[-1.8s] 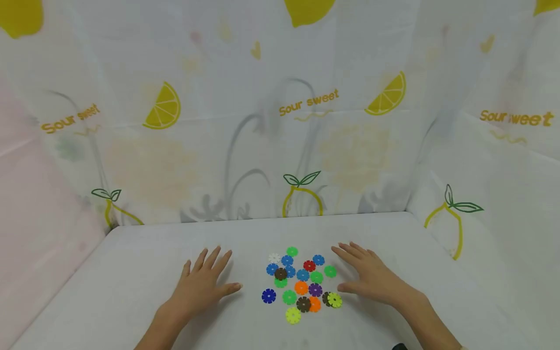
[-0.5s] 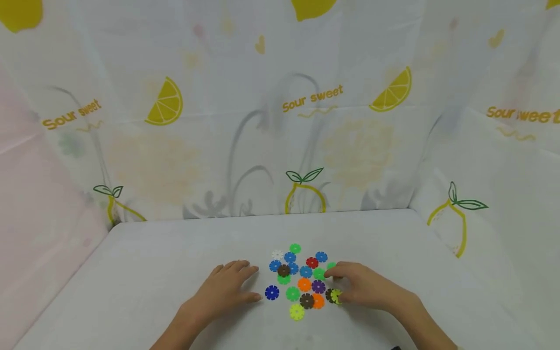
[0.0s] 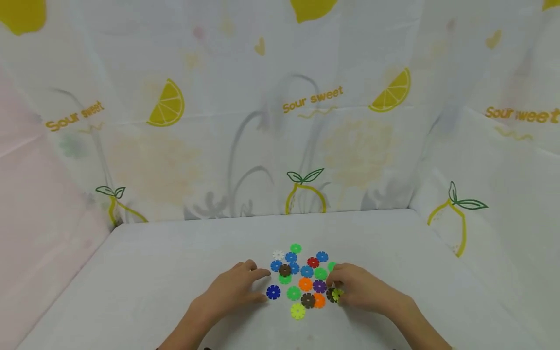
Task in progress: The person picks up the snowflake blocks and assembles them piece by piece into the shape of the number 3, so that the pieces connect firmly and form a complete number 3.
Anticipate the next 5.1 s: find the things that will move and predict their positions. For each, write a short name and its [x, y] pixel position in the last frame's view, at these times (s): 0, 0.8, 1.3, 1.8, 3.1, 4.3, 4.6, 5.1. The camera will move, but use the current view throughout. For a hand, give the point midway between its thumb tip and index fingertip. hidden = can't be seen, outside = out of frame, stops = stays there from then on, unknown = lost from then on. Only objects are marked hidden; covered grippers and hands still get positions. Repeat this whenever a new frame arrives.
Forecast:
dark blue snowflake block: [273, 292] [273, 292] [273, 292] [273, 291] [267, 280] [273, 267] stops
yellow snowflake block: [338, 294] [339, 295] [338, 295] [336, 293] [318, 273] [293, 264] [288, 263] [286, 265]
left hand: [263, 291] [268, 294] [267, 296] [270, 296] [264, 281] [267, 267] stops
right hand: [328, 299] [330, 297] [332, 299] [329, 297] [314, 277] [290, 268] [286, 267] [283, 269]

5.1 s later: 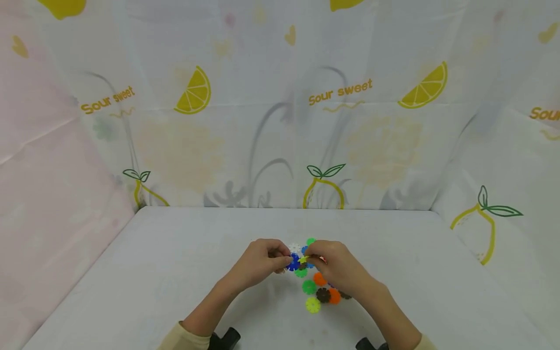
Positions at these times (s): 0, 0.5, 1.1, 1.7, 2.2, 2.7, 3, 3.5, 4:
dark blue snowflake block: [293, 262] [293, 263] [294, 262] [283, 258] [279, 259] stops
yellow snowflake block: [304, 260] [304, 261] [301, 260] [295, 257] [290, 258] stops
left hand: [286, 262] [287, 262] [288, 261] [278, 256] [274, 256] [274, 257] stops
right hand: [301, 263] [301, 264] [300, 264] [315, 263] [324, 276] [330, 284] [331, 283] [331, 282] [334, 274]

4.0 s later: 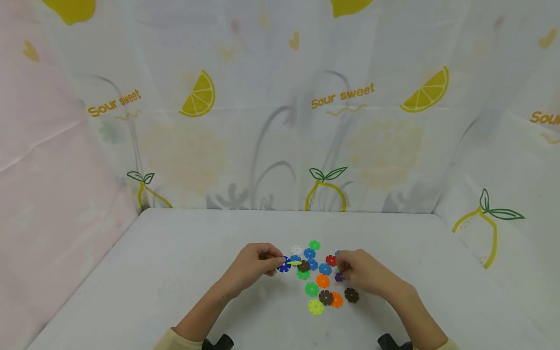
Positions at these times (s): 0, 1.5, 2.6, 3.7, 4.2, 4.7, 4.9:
purple snowflake block: [339, 277] [315, 259] [313, 259] stops
right hand: [337, 276] [312, 256] [309, 258] stops

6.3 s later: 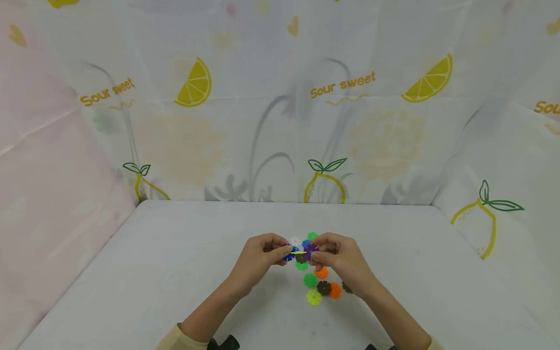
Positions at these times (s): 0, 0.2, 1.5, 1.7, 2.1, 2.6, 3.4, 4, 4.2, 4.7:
dark blue snowflake block: [289, 255] [289, 257] [290, 260] [290, 259] [290, 257] [289, 261] [287, 274] stops
yellow snowflake block: [299, 253] [300, 255] [302, 258] [301, 257] [301, 250] [299, 256] [293, 263] stops
right hand: [306, 253] [306, 256] [306, 261] [306, 257] [308, 246] [305, 247] [300, 257] [308, 277] [312, 287] [320, 293]

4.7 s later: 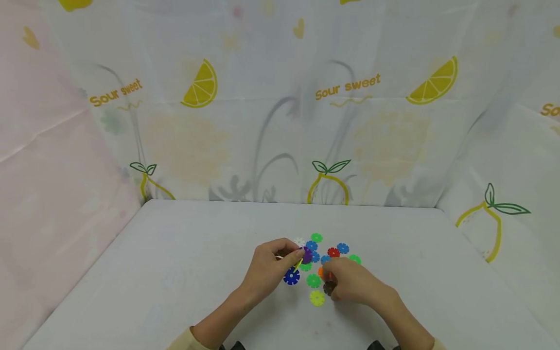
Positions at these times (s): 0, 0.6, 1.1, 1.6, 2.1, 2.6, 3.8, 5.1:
brown snowflake block: [329, 288] [329, 279] [327, 258] [321, 253] stops
right hand: [323, 294] [325, 282] [320, 264] [317, 257] [314, 259] [312, 259] [318, 269] [324, 283]

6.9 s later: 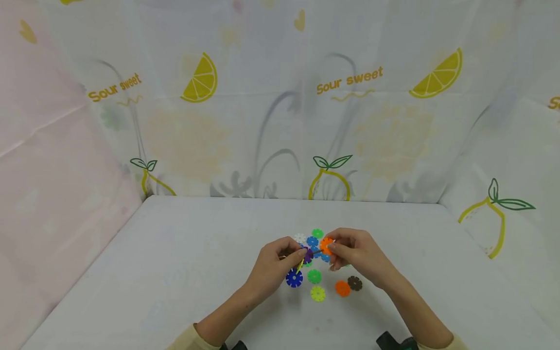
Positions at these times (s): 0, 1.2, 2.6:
dark blue snowflake block: [294, 278] [292, 276] [305, 299]
yellow snowflake block: [300, 265] [297, 263] [303, 288]
purple snowflake block: [307, 256] [305, 254] [300, 274]
brown snowflake block: [316, 251] [314, 249] [305, 262]
orange snowflake block: [327, 246] [323, 245] [313, 254]
right hand: [321, 247] [316, 245] [309, 252]

